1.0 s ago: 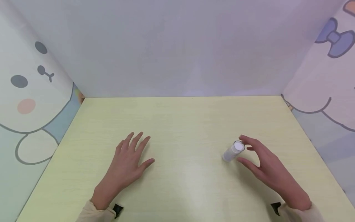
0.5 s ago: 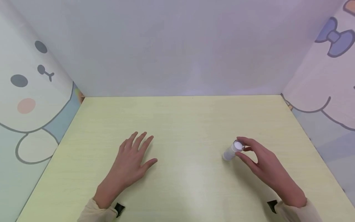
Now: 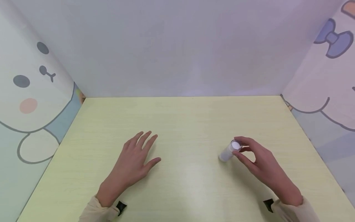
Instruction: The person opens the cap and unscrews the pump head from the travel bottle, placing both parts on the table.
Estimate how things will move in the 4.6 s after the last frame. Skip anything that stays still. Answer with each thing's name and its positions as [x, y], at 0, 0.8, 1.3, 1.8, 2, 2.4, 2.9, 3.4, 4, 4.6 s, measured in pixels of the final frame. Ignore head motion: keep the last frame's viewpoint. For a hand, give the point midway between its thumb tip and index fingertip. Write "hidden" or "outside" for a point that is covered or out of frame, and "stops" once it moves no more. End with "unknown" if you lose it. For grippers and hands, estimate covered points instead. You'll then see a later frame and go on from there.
clear travel bottle body: [226, 155] [210, 152] [198, 151] [190, 151] [188, 151] [186, 152] stops
clear plastic cap: [235, 146] [224, 144] [216, 146] [210, 147] [207, 147] [203, 145] [199, 149] [198, 151] [198, 150] [200, 143]
white pump head: [234, 147] [222, 145] [213, 146] [208, 147] [205, 148] [202, 146] [198, 149] [197, 151] [197, 150] [199, 143]
left hand: [157, 149] [166, 150] [176, 151] [187, 153] [190, 154] [188, 155] [185, 154] [187, 154] stops
right hand: [237, 150] [227, 146] [219, 147] [214, 147] [211, 147] [208, 145] [194, 153] [192, 155] [193, 152] [197, 145]

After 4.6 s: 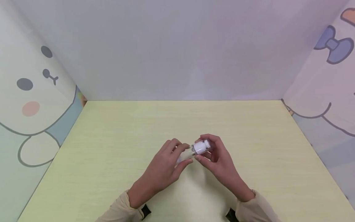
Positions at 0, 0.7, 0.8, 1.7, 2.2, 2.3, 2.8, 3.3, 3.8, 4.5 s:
clear plastic cap: [202, 147] [202, 146] [202, 146] [203, 147] [202, 147] [203, 148] [204, 148] [213, 141] [220, 134] [219, 134]
right hand: [200, 149] [201, 148] [201, 148] [202, 149] [202, 148] [203, 147] [205, 146] [214, 140] [221, 134] [217, 136]

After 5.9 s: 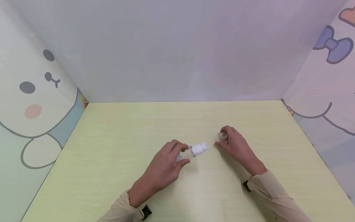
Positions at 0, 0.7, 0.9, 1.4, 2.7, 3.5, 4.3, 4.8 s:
clear travel bottle body: [184, 155] [184, 154] [184, 155] [183, 154] [185, 156] [186, 157] [191, 165] [190, 165]
left hand: [189, 157] [189, 157] [190, 157] [189, 155] [192, 156] [193, 160] [195, 171] [195, 168]
right hand: [220, 139] [224, 135] [224, 135] [218, 140] [197, 147] [198, 150] [199, 159] [199, 156]

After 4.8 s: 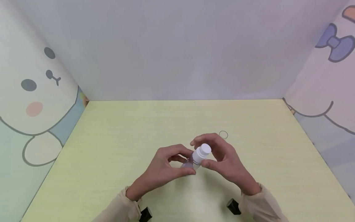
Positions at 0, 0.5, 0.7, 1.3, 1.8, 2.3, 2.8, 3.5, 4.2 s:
white pump head: [202, 153] [200, 152] [200, 151] [198, 152] [200, 153] [199, 154] [197, 151] stops

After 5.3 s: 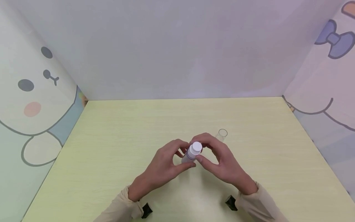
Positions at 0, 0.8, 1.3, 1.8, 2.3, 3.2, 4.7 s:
white pump head: [195, 149] [197, 151] [196, 149] [197, 148] [198, 148] [215, 142] [226, 149]
right hand: [195, 153] [197, 156] [195, 152] [198, 149] [201, 152] [217, 145] [225, 156]

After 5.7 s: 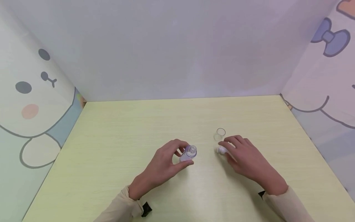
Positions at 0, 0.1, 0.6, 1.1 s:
clear travel bottle body: [187, 155] [188, 154] [185, 142] [183, 138]
left hand: [192, 159] [191, 158] [188, 144] [185, 139]
right hand: [225, 151] [228, 151] [240, 160] [245, 170]

